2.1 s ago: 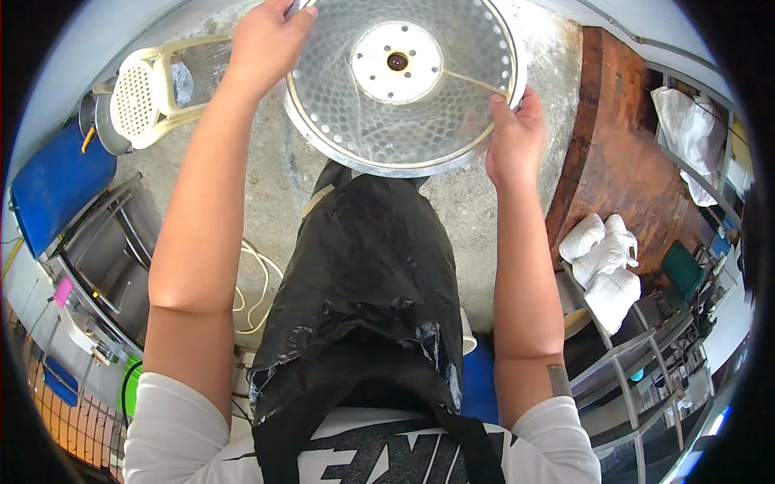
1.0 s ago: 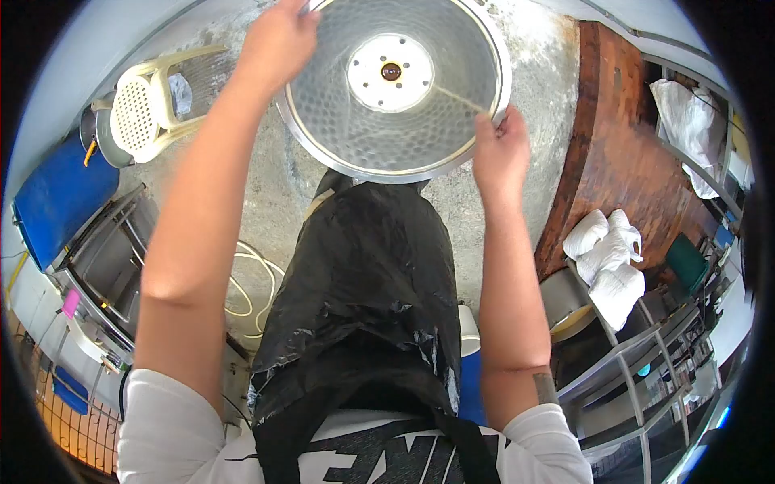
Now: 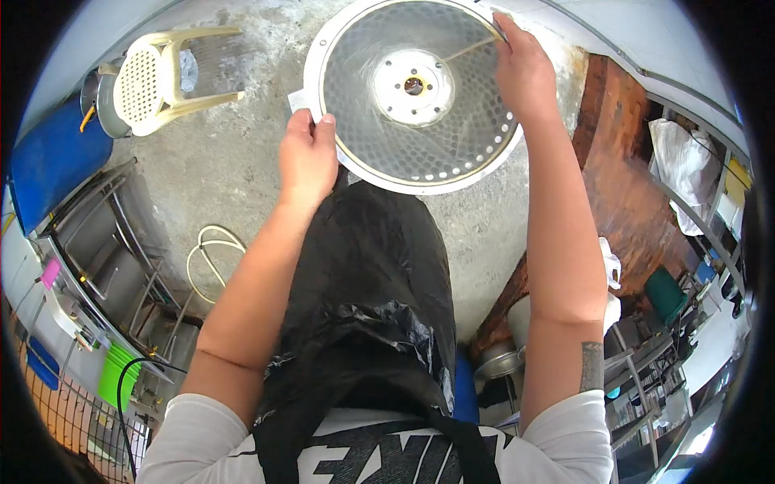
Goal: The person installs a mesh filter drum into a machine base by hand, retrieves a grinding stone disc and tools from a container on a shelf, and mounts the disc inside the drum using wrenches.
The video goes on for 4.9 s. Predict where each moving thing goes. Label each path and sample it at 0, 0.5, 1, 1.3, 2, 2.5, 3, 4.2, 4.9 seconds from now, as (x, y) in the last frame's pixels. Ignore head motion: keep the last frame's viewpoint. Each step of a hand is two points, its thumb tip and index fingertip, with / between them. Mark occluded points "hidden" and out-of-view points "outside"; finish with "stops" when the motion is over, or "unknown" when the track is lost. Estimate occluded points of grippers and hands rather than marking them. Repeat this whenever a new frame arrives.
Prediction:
left hand: (326, 120)/(327, 125) (325, 114)/(322, 125) (323, 103)/(309, 116) (340, 108)/(320, 115) (407, 129)/(396, 97) (410, 131)/(401, 100) (407, 132)/(393, 101) (414, 135)/(399, 103) (407, 106)/(393, 97)
right hand: (502, 45)/(495, 13) (506, 47)/(498, 20) (492, 57)/(486, 16) (477, 84)/(479, 46) (415, 129)/(424, 103) (419, 128)/(427, 101) unknown

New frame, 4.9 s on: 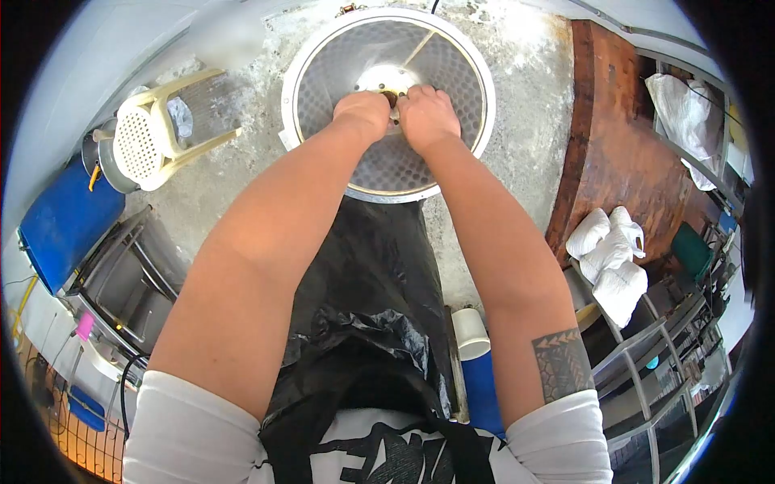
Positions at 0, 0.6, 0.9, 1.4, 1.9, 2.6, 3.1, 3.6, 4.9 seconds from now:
round metal mesh filter drum: (389, 103) (392, 104) (391, 102) (443, 103) stops
small white plastic container: hidden hidden (735, 157) (735, 157) (735, 157) (735, 157) (739, 229) (731, 245) (737, 163)
left hand: (388, 125)/(374, 118) (392, 110)/(411, 76) (394, 128)/(413, 69) (380, 269)/(349, 240) (680, 178)/(669, 159) unknown
right hand: (406, 117)/(406, 110) (414, 112)/(416, 84) (409, 110)/(415, 78) (566, 328)/(563, 316) (666, 296)/(664, 290) (694, 268)/(689, 265) unknown

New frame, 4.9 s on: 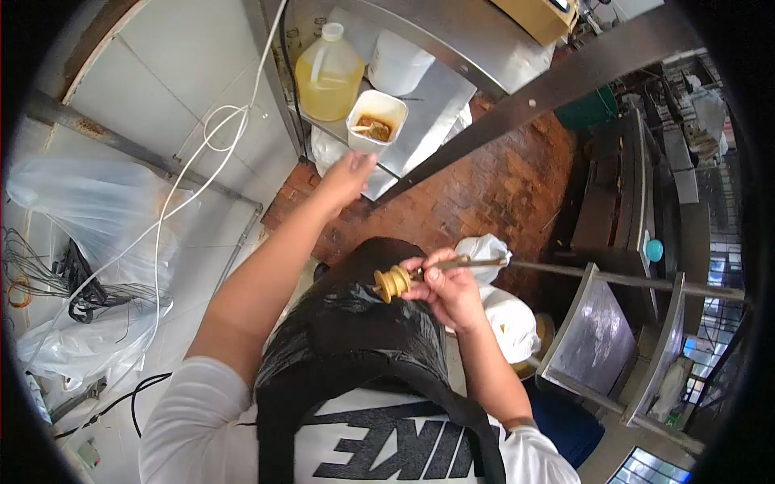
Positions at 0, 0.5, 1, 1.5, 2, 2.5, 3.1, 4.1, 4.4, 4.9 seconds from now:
bunch of wrenches with yellow spool fitting: (406, 278) (359, 324) (386, 446) outside outside outside outside outside outside outside
left hand: (375, 158)/(364, 156) (363, 352)/(328, 311) (378, 433)/(339, 437) outside outside outside outside outside outside outside
right hand: (432, 270)/(427, 262) (373, 309)/(353, 303) (378, 460)/(364, 468) outside outside outside outside outside outside outside

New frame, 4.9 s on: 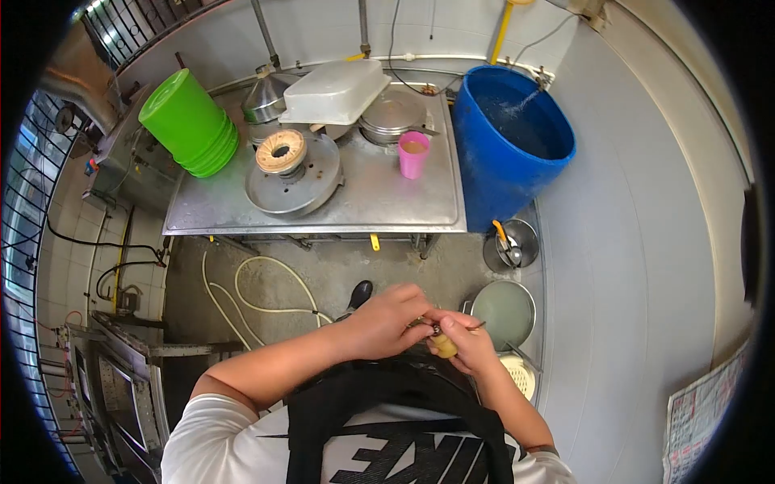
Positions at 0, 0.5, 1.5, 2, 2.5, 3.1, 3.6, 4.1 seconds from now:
bunch of wrenches with yellow spool fitting: (443, 338) (402, 225) (401, 201) (394, 192) (389, 191) (407, 239) (364, 398) outside
large translucent white plastic tub: (334, 92) (330, 90) (169, 84) (170, 111) (179, 100) (179, 100) hidden hidden
thin yellow dished disc: hidden hidden (314, 110) (314, 110) (333, 110) (332, 90) (431, 251) outside
thick tan grinding stone disc: hidden hidden (313, 107) (313, 107) (331, 107) (332, 94) (417, 259) outside
left hand: (427, 332)/(432, 317) (299, 102)/(308, 109) (124, 125)/(131, 116) (150, 147)/(159, 147) (330, 126)/(330, 110) (332, 88)/(331, 84) (409, 232)/(429, 232) outside
right hand: (446, 319)/(423, 316) (413, 207)/(399, 217) (412, 181)/(400, 195) (403, 173)/(390, 186) (402, 176)/(388, 186) (427, 234)/(412, 231) (382, 395)/(375, 388) outside

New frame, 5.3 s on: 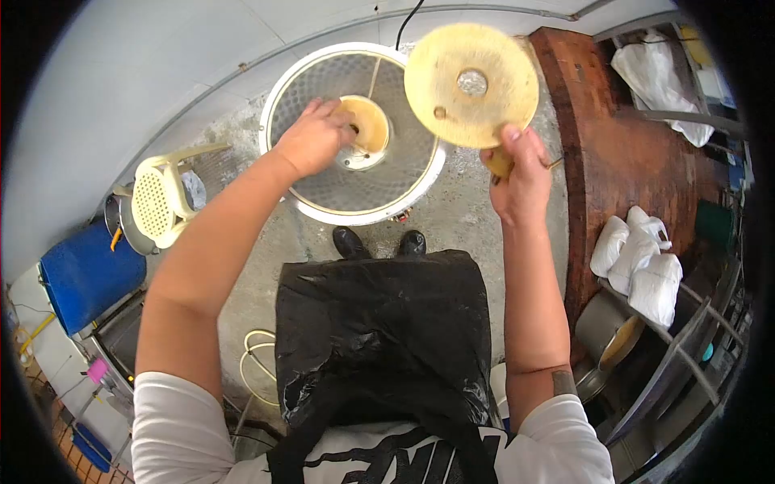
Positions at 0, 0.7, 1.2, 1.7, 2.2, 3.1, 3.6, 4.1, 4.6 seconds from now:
bunch of wrenches with yellow spool fitting: (503, 163) (439, 119) (442, 121) (446, 126) (449, 126) (447, 127) (447, 128) (438, 144) (425, 143)
thin yellow dished disc: (357, 126) (360, 138) (364, 143) (368, 145) (370, 145) (368, 151) (367, 152) (376, 171) (376, 171)
thick tan grinding stone disc: (471, 85) (411, 60) (402, 66) (407, 75) (409, 81) (406, 76) (403, 76) (383, 107) (369, 120)
left hand: (336, 140)/(349, 133) (345, 166)/(346, 159) (361, 161)/(373, 136) (375, 171)/(384, 155) (362, 169)/(380, 148) (373, 155)/(386, 133) (386, 160)/(389, 129) (356, 145)/(355, 76) (397, 168)/(403, 118)
right hand: (507, 127)/(498, 124) (454, 94)/(444, 72) (450, 96)/(441, 77) (456, 101)/(446, 80) (463, 102)/(452, 83) (457, 101)/(447, 83) (453, 102)/(443, 85) (431, 119)/(423, 109) (410, 120)/(410, 127)

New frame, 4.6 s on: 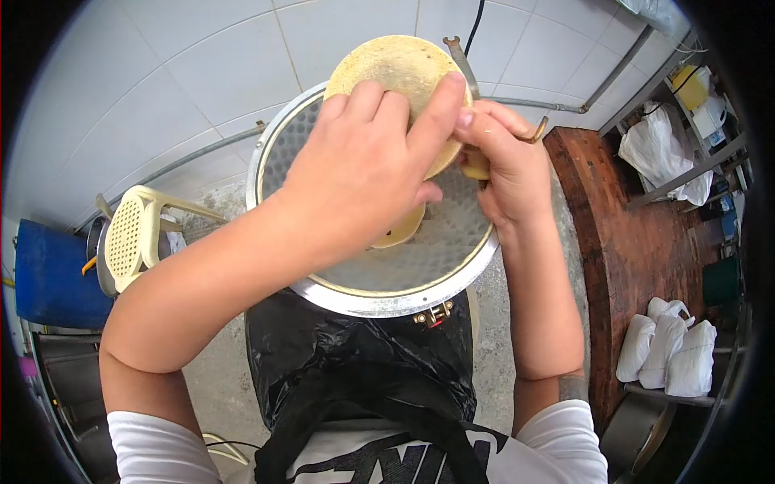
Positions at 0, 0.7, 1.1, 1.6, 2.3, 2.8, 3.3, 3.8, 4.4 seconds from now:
bunch of wrenches with yellow spool fitting: (477, 151) (467, 162) (477, 173) (482, 137) (479, 148) (478, 149) (480, 147) (477, 151) (480, 109)
thick tan grinding stone disc: (397, 106) (368, 97) (397, 125) (378, 162) (389, 201) (388, 203) (387, 201) stops
left hand: (427, 209)/(449, 101) (289, 98)/(321, 76) (394, 220)/(417, 113) (367, 126)/(378, 140) (416, 228)/(401, 195) (386, 246)/(399, 203) (401, 245)/(396, 211) (388, 241)/(408, 195) (406, 246)/(409, 181)
right hand: (457, 110)/(455, 127) (450, 99)/(432, 120) (455, 119)/(443, 137) (477, 84)/(454, 106) (474, 91)/(451, 110) (471, 97)/(449, 110) (474, 93)/(450, 108) (471, 100)/(446, 115) (458, 128)/(454, 131)

